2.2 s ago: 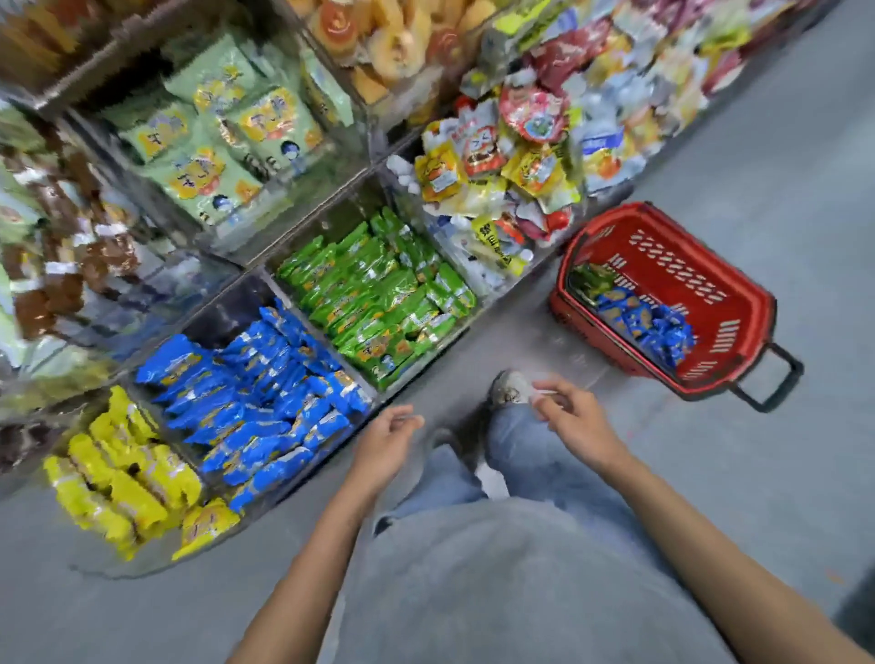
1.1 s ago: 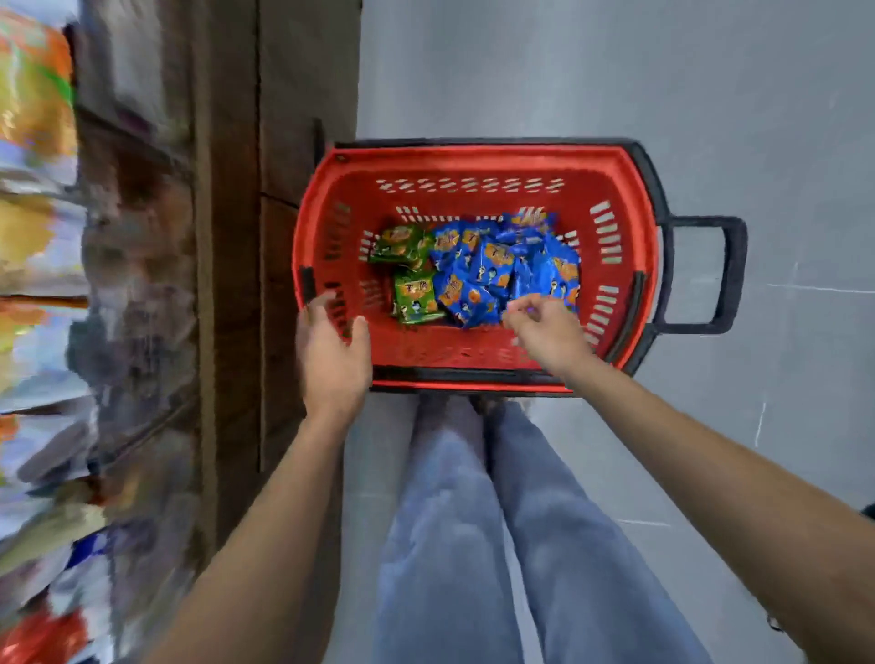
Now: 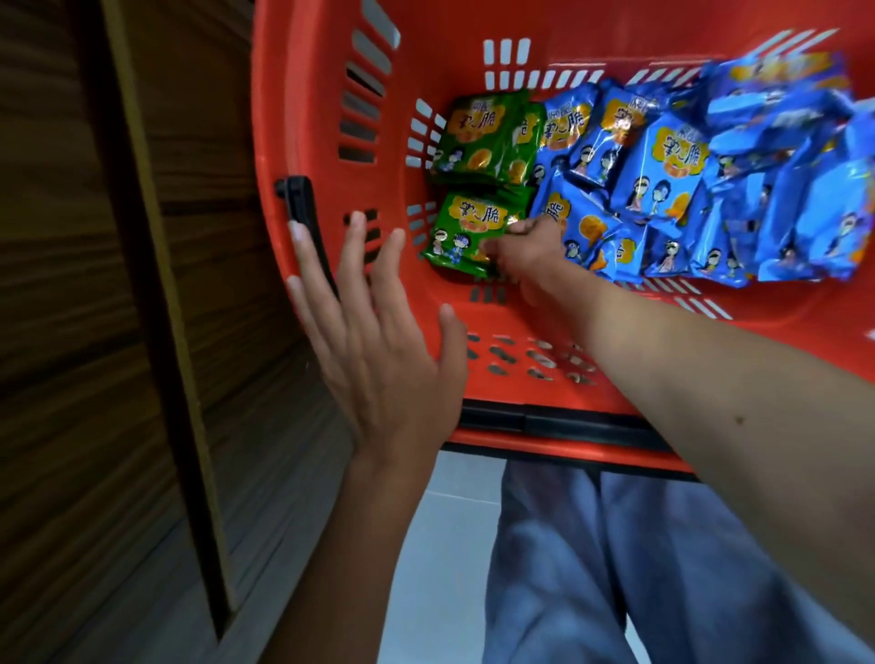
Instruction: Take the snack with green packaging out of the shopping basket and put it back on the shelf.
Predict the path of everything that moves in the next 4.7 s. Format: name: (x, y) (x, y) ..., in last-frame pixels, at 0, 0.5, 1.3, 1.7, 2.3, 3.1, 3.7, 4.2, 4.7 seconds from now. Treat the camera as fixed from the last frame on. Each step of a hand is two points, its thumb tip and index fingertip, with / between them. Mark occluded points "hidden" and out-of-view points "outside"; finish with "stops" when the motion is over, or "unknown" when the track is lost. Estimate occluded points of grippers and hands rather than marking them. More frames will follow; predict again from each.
green snack packet: (472, 233) (504, 254) (469, 243) (462, 265) (459, 261) (449, 266) (466, 286) (475, 271) (469, 280)
green snack packet: (473, 134) (473, 134) (471, 137) (474, 137) (547, 212) (472, 212) (473, 241) (478, 214) hidden
green snack packet: (521, 144) (521, 144) (521, 144) (521, 144) (521, 144) (521, 144) (462, 120) (572, 127) (482, 175)
left hand: (439, 299)/(388, 229) (443, 305)/(409, 232) (452, 218)/(450, 217) (445, 246)/(441, 242) (439, 228)/(413, 236) (475, 205)/(437, 220) (481, 231)/(462, 250) (497, 205)/(481, 212) (516, 211)/(483, 216)
right hand: (480, 242)/(516, 232) (500, 264)/(510, 253) (460, 128)/(506, 137) (461, 142)/(508, 125) (551, 223)/(542, 200) (505, 161)/(493, 174) (472, 142)/(496, 146) (570, 174)/(579, 194) (521, 171)/(509, 200)

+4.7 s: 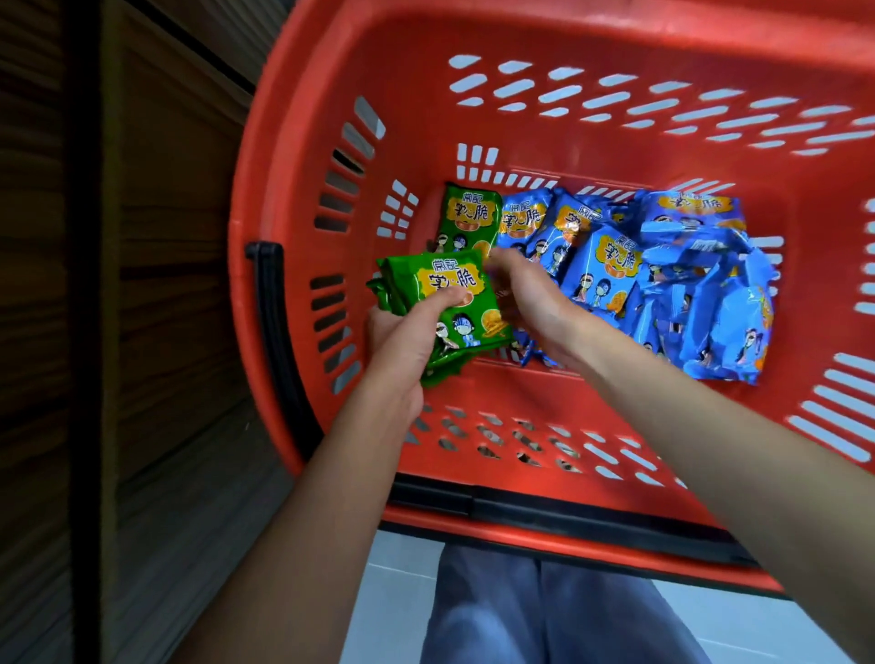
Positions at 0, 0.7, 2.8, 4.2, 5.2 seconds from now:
green snack packet: (427, 349) (445, 372) hidden hidden hidden
green snack packet: (448, 301) (441, 312) (383, 318) hidden hidden
green snack packet: (469, 219) (458, 216) (456, 326) hidden hidden
left hand: (476, 293)/(445, 290) (461, 296)/(467, 307) (449, 343)/(467, 348) unknown
right hand: (484, 255)/(471, 279) (448, 234)/(465, 227) (461, 227)/(478, 210) unknown

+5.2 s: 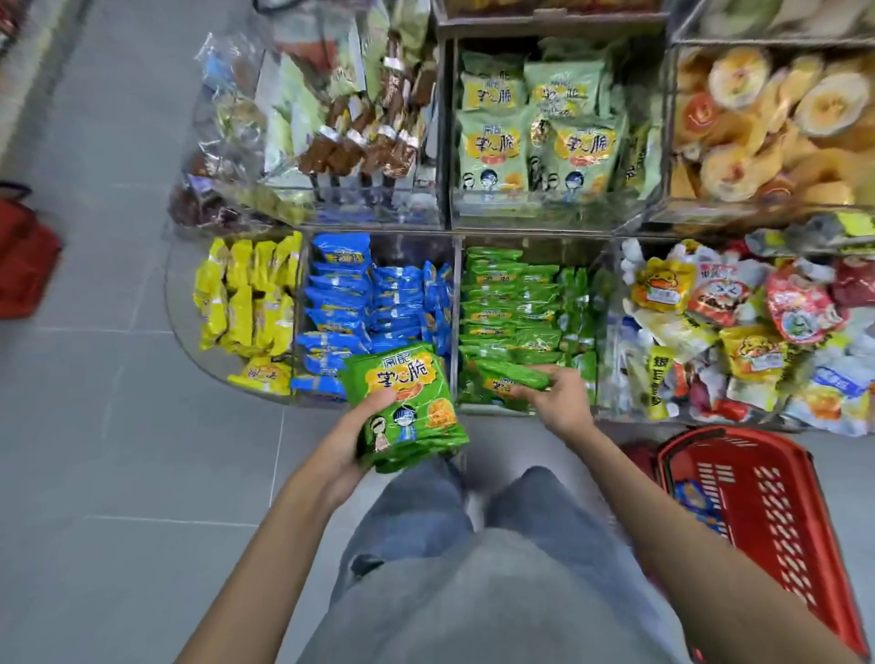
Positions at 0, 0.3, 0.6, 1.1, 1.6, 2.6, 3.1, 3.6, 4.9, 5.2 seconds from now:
green snack packet: hidden hidden hidden hidden hidden hidden hidden (469, 329) (464, 337) (498, 330)
green snack packet: hidden hidden hidden hidden (492, 316) (480, 306) (508, 294) (565, 275) (547, 277) (547, 277)
green snack packet: (407, 403) (392, 377) (412, 369) (500, 328) (587, 273) (543, 251) stops
green snack packet: (509, 379) (489, 380) (490, 368) hidden hidden hidden hidden hidden hidden hidden
left hand: (399, 393)/(412, 387) (386, 371)/(397, 365) (414, 363)/(416, 358) (504, 299)/(465, 316) (506, 302)/(481, 310) (495, 292)/(471, 306) (494, 243)/(467, 281) (481, 312)/(463, 315) (472, 311)/(441, 324) (491, 310)/(477, 321)
right hand: (507, 388)/(521, 368) (495, 386)/(497, 371) (493, 385)/(520, 363) (501, 342)/(506, 329) (579, 295)/(595, 274) (544, 261)/(552, 278) (514, 302)/(519, 304) (559, 292)/(582, 276) (542, 303)/(559, 311) (510, 317)/(511, 328)

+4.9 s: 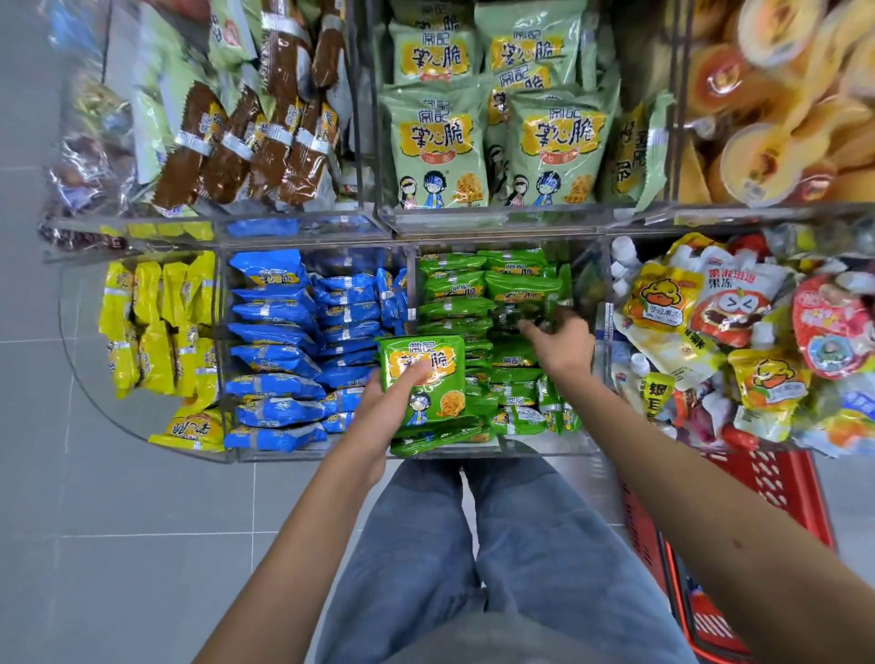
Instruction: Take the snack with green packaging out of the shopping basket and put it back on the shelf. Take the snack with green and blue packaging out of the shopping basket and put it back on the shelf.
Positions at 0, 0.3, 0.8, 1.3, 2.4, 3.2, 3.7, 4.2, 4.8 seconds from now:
green snack packet: (437, 435) (440, 427) (445, 413) (410, 369) (503, 380) (526, 338) (524, 328) (525, 332) (524, 340)
green snack packet: (424, 378) (461, 377) (547, 331) (525, 303) stops
left hand: (427, 356)/(396, 359) (450, 359)/(438, 358) (417, 340)/(364, 330) (404, 349)/(363, 340) (498, 360)/(475, 348) (472, 371)/(444, 315) (471, 372)/(443, 317) (467, 366)/(446, 319) (427, 449)/(426, 430)
right hand: (518, 319)/(539, 324) (474, 366)/(476, 380) (547, 348)/(562, 328) (534, 320)/(543, 298) (511, 375)/(537, 381) (515, 344)/(557, 331) (515, 344)/(549, 316) (515, 348)/(541, 348) (529, 418)/(539, 394)

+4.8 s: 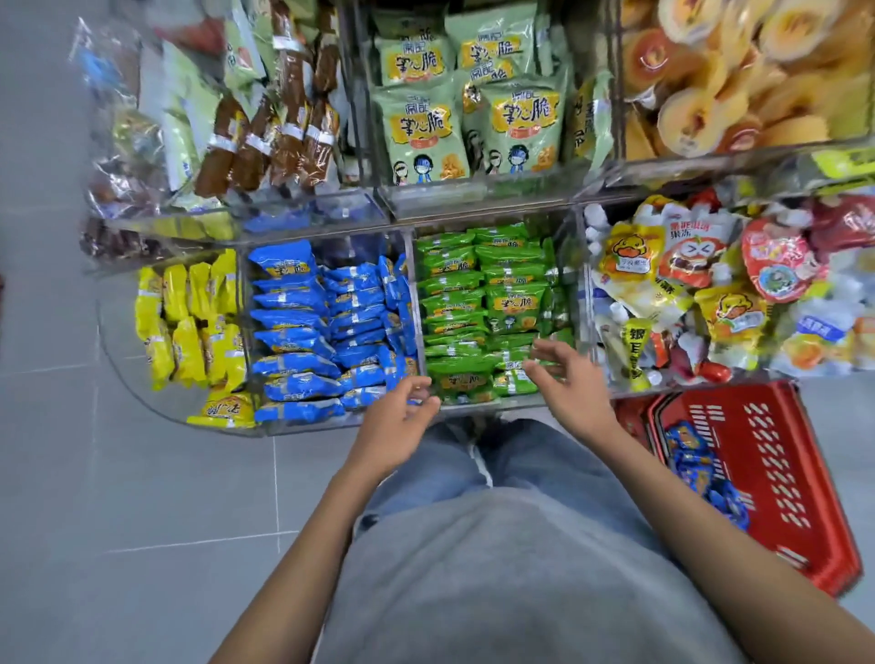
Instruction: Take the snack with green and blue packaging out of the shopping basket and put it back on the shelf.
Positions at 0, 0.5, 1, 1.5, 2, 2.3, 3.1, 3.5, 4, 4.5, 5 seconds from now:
green snack packet: hidden hidden (647, 420) (647, 420) (642, 413) (634, 414) (706, 444) (698, 456) (665, 433) (681, 432) (723, 448)
blue snack packet: hidden hidden hidden (695, 481) (695, 481) (695, 481) (695, 481) (695, 481) (693, 478) (708, 470) (721, 473)
left hand: (435, 398)/(433, 385) (501, 447)/(502, 432) (768, 502)/(763, 488) (718, 419)/(716, 393) (680, 403)/(692, 368) (678, 403)/(689, 369) (720, 426)/(713, 412) (709, 451)/(702, 451) (677, 427)/(672, 424) (686, 433)/(688, 430) (736, 475)/(723, 466)
right hand: (522, 362)/(530, 343) (618, 534)/(621, 516) (804, 641)/(804, 632) (744, 477)/(736, 476) (637, 417)/(660, 414) (633, 424)/(654, 419) (726, 444)/(712, 444) (728, 464)/(719, 459) (681, 460)/(692, 492) (709, 452)/(703, 468) (728, 485)/(729, 483)

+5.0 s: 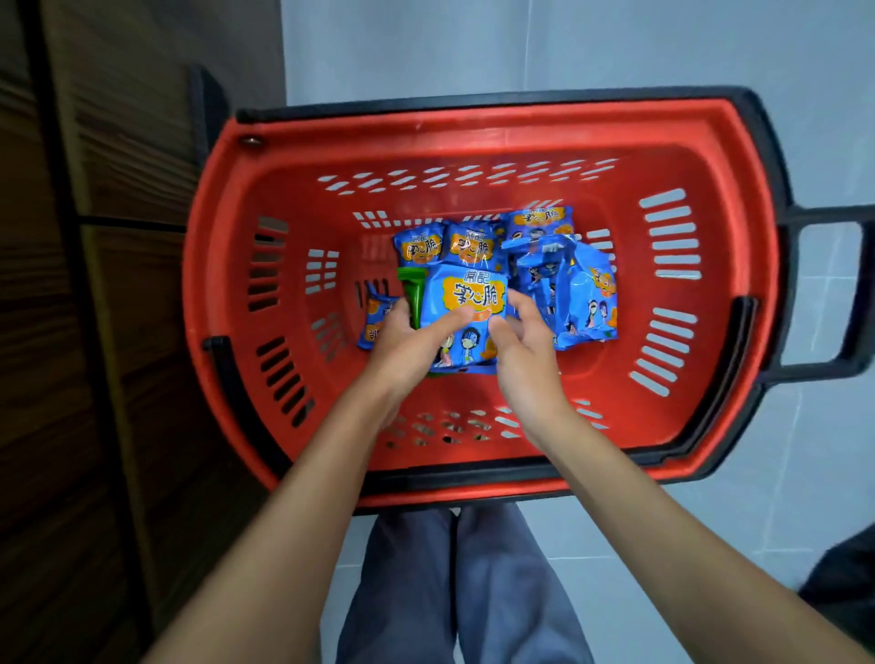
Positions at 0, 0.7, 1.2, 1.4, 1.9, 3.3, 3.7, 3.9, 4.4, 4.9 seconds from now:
green snack packet: (413, 294) (395, 321) (428, 287) (429, 281) (415, 289) hidden hidden hidden hidden hidden
blue snack packet: (465, 315) (447, 340) (467, 307) (456, 301) hidden hidden hidden hidden hidden hidden
blue snack packet: (592, 294) (580, 292) (534, 314) (503, 314) (470, 326) hidden hidden hidden hidden hidden
left hand: (469, 307)/(453, 300) (446, 333)/(438, 330) (484, 305)/(471, 295) (474, 279)/(468, 291) (497, 319)/(460, 314) unknown
right hand: (492, 314)/(491, 288) (548, 293)/(602, 302) (521, 291)/(563, 289) (519, 298)/(537, 294) (587, 303)/(598, 295) unknown

